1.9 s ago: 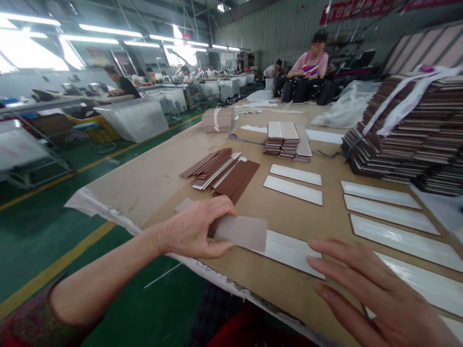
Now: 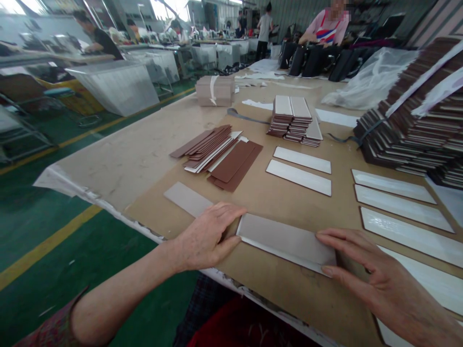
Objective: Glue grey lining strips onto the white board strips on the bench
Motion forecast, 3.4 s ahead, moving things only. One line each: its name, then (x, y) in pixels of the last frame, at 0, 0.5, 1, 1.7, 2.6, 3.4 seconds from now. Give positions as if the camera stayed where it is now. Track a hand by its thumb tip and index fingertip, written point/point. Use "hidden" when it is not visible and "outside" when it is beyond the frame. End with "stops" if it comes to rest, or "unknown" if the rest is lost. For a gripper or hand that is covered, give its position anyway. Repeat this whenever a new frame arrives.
left hand: (238, 237)/(249, 212) (238, 236)/(248, 213) (238, 234)/(248, 213) (239, 235)/(250, 223) (240, 234)/(249, 225) (258, 260)/(267, 233)
right hand: (326, 261)/(316, 240) (322, 261)/(313, 241) (322, 261)/(312, 242) (325, 264)/(311, 243) (330, 268)/(311, 250) (291, 282)/(289, 243)

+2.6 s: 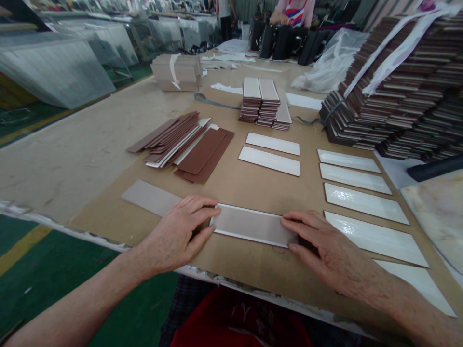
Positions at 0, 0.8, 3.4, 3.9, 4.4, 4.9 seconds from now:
grey lining strip: (253, 226) (250, 224) (286, 101) stops
white board strip: (253, 227) (251, 227) (286, 100) stops
left hand: (211, 226)/(221, 214) (230, 248)/(239, 220) unknown
right hand: (297, 242)/(281, 228) (264, 261)/(261, 225) (295, 121)/(294, 115) (302, 137)/(307, 137) (291, 134)/(294, 131) (311, 170)/(301, 168)

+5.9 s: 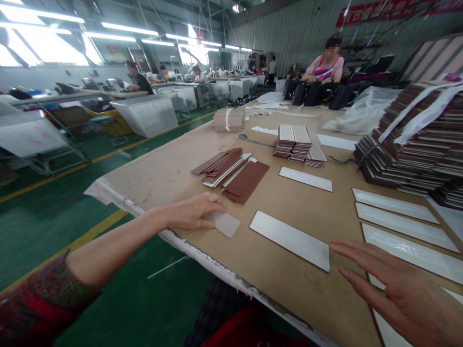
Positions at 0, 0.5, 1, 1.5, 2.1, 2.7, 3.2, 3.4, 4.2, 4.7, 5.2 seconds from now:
grey lining strip: (217, 219) (211, 216) (263, 244) (309, 234) (290, 239) (289, 239) (288, 239) (287, 239) (284, 239) stops
left hand: (216, 225)/(227, 215) (207, 222)/(217, 211) (263, 254)/(276, 238) (255, 227)/(263, 213) (251, 227)/(259, 214) (252, 228)/(258, 220) (252, 228)/(261, 223) (253, 228)/(261, 223) (254, 228)/(262, 223) (254, 231)/(261, 226) (270, 261)/(275, 231)
right hand: (345, 271)/(329, 248) (342, 275)/(325, 251) (298, 270)/(284, 244) (353, 266)/(342, 242) (327, 259)/(316, 241) (327, 259)/(315, 241) (326, 257)/(313, 241) (326, 258)/(313, 242) (326, 261)/(311, 242) (322, 262)/(311, 245) (305, 271)/(304, 248)

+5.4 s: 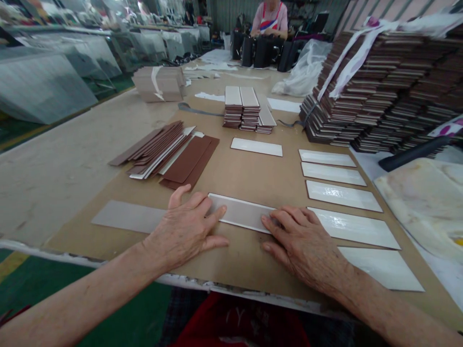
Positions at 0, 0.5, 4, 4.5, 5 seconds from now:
grey lining strip: (242, 213) (244, 214) (266, 105) (265, 110) (265, 110)
white board strip: (242, 215) (244, 216) (266, 107) (265, 112) (265, 112)
right hand: (266, 243)/(263, 222) (281, 234)/(276, 214) (269, 123)/(272, 117) (270, 120)/(275, 116) (433, 233)/(411, 211)

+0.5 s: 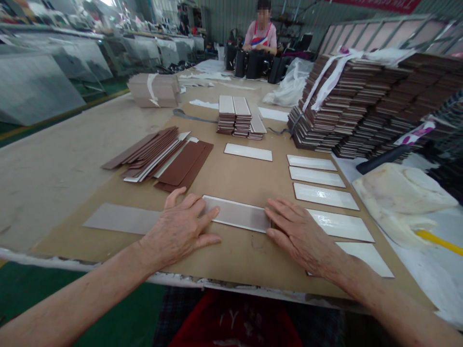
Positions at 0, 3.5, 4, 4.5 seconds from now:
grey lining strip: (237, 214) (257, 113) (256, 117) (256, 117)
white board strip: (237, 216) (257, 115) (256, 119) (256, 119)
right hand: (271, 230)/(266, 213) (260, 129)/(263, 124) (261, 127)/(266, 123) (391, 222)/(376, 205)

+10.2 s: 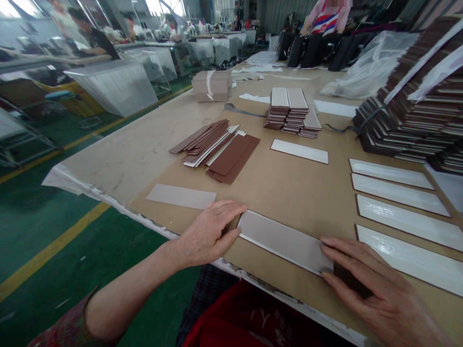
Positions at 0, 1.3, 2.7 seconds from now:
left hand: (238, 230)/(249, 209) (238, 231)/(251, 220) (250, 241)/(259, 229)
right hand: (330, 272)/(323, 250) (332, 272)/(320, 252) (298, 286)/(303, 252)

